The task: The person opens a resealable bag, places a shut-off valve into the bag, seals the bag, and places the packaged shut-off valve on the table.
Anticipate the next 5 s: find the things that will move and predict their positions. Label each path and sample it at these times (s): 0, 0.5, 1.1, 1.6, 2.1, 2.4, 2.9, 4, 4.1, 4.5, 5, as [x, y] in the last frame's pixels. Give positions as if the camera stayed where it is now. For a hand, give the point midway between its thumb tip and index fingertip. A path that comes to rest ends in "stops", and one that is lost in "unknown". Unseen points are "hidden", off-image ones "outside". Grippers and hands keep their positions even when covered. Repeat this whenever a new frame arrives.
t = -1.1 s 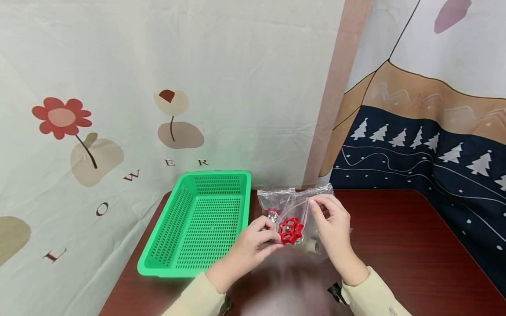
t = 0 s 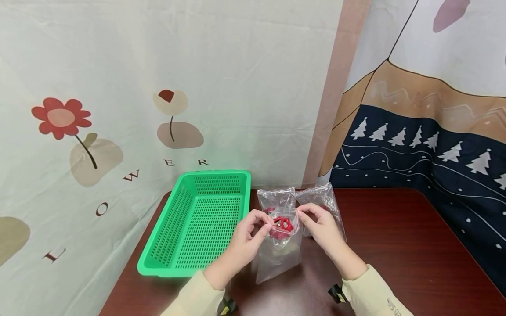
clear resealable bag: [279, 247] [280, 234] [288, 238] [288, 235] [287, 242] [286, 245] [285, 244] [288, 240] [288, 240] [289, 240] [290, 235]
shut-off valve with red handwheel: [281, 236] [281, 236] [292, 240] [290, 237] [293, 241] [289, 248] [286, 246] [291, 241] stops
left hand: [264, 227] [256, 221] [265, 230] [255, 226] [272, 221] [283, 222] [282, 221] [274, 224] [272, 224] [271, 225] [266, 225]

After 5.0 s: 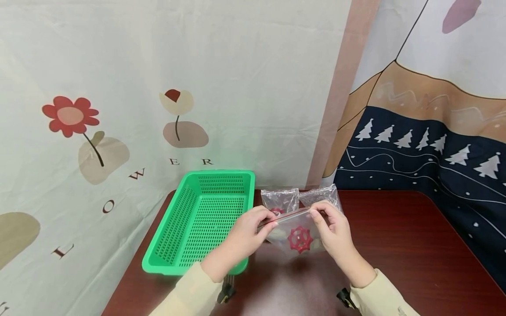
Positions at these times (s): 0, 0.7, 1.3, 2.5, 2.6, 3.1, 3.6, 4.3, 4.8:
clear resealable bag: [294, 236] [298, 232] [299, 230] [316, 225] [321, 224] [347, 216] [368, 219] [382, 216] [380, 217]
shut-off valve with red handwheel: [299, 241] [302, 238] [303, 237] [323, 233] [328, 232] [356, 225] [371, 230] [385, 225] [381, 225]
left hand: [270, 225] [261, 227] [256, 227] [191, 208] [179, 209] [147, 225] [149, 233] stops
right hand: [304, 213] [308, 210] [309, 209] [330, 205] [335, 204] [365, 196] [388, 197] [403, 191] [397, 195]

